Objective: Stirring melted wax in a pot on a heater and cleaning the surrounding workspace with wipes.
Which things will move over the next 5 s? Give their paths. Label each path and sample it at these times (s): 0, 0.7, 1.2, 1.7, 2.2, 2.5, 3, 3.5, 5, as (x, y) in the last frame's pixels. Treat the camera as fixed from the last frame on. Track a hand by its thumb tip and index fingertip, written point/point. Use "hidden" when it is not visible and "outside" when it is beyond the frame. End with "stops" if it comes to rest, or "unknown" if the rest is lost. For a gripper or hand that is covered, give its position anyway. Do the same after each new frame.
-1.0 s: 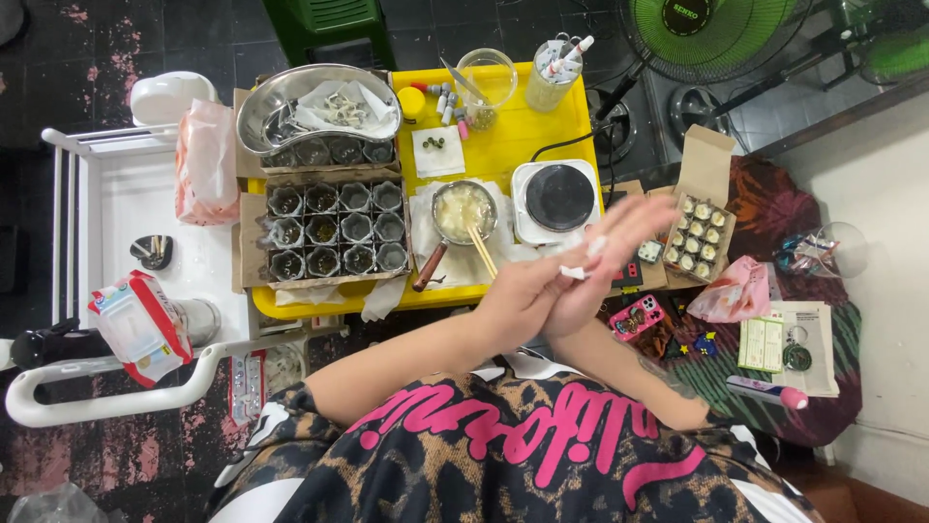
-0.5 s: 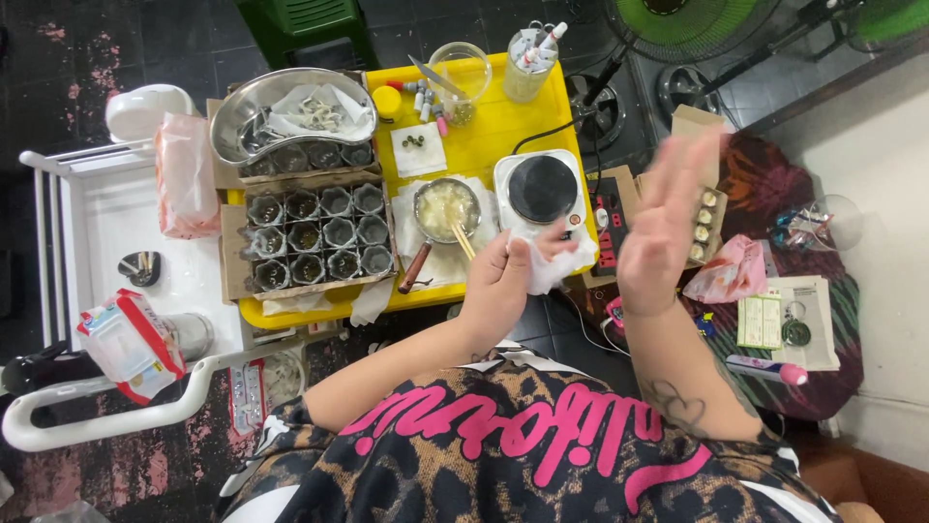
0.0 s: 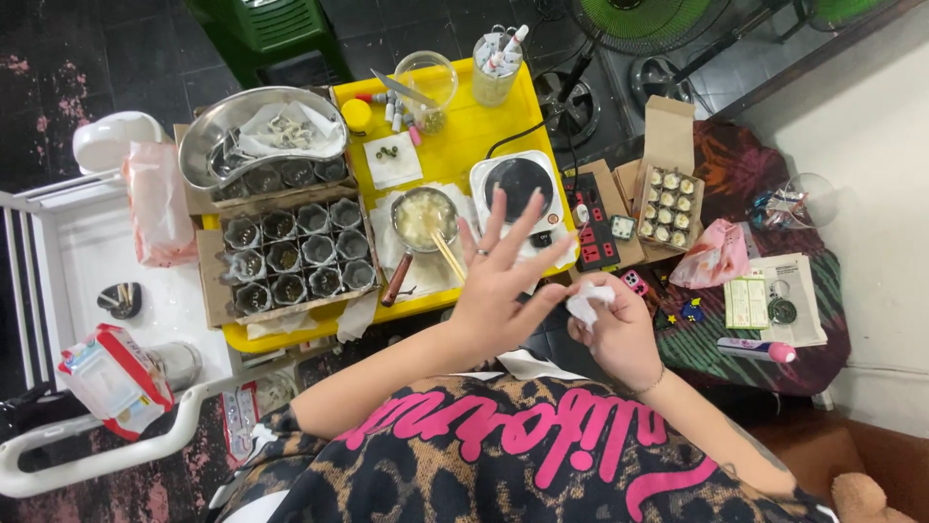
crumpled white wipe: (588, 302) (588, 294) (569, 285) (463, 268) (422, 274) (415, 271) (394, 278) stops
stained white wipe: (568, 251) (568, 251) (568, 251) (568, 251) (564, 236) (584, 226) (505, 173) (540, 180) (500, 206)
left hand: (559, 289)/(572, 246) (404, 251)/(410, 233) (411, 256)/(416, 238) (456, 271)/(473, 268) (417, 272)/(433, 289) (409, 271)/(427, 285) (387, 278)/(407, 287) (393, 276)/(411, 286) (385, 275)/(405, 280)
right hand: (582, 297)/(568, 290) (602, 297)/(596, 281) (589, 300)/(589, 281) (537, 251)/(537, 247) (567, 251)/(576, 245) (593, 241)/(601, 228) (522, 181)/(511, 182) (560, 185)/(554, 186) (511, 212)/(505, 214)

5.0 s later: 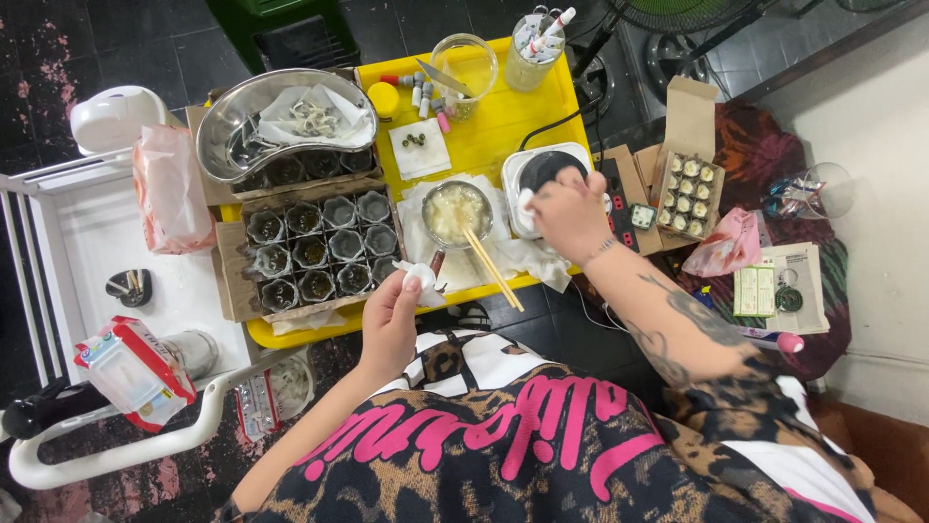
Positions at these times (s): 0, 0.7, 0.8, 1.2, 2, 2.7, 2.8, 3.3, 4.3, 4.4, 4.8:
crumpled white wipe: (420, 280) (420, 275) (415, 274) (440, 312) (307, 404) (166, 501) (154, 516) (193, 507) (281, 477) (286, 476) (288, 475)
stained white wipe: (528, 208) (549, 201) (566, 192) (550, 219) (346, 391) (171, 469) (174, 473) (181, 464) (297, 370) (307, 354) hidden
left hand: (414, 282)/(433, 287) (416, 278)/(434, 282) (410, 278)/(426, 283) (454, 320)/(446, 304) (365, 388)/(352, 375) (188, 465)/(152, 455) (177, 471)/(146, 468) (219, 454)/(184, 470) (264, 491)/(269, 482) (271, 491)/(276, 482) (276, 488)/(282, 478)
right hand: (538, 213)/(531, 214) (559, 209)/(555, 197) (587, 196)/(585, 178) (569, 227)/(559, 197) (397, 357)/(381, 350) (246, 428)/(232, 427) (245, 430)/(231, 427) (243, 464)/(225, 436) (313, 357)/(308, 356) (318, 340)/(315, 342) (336, 327)/(335, 325)

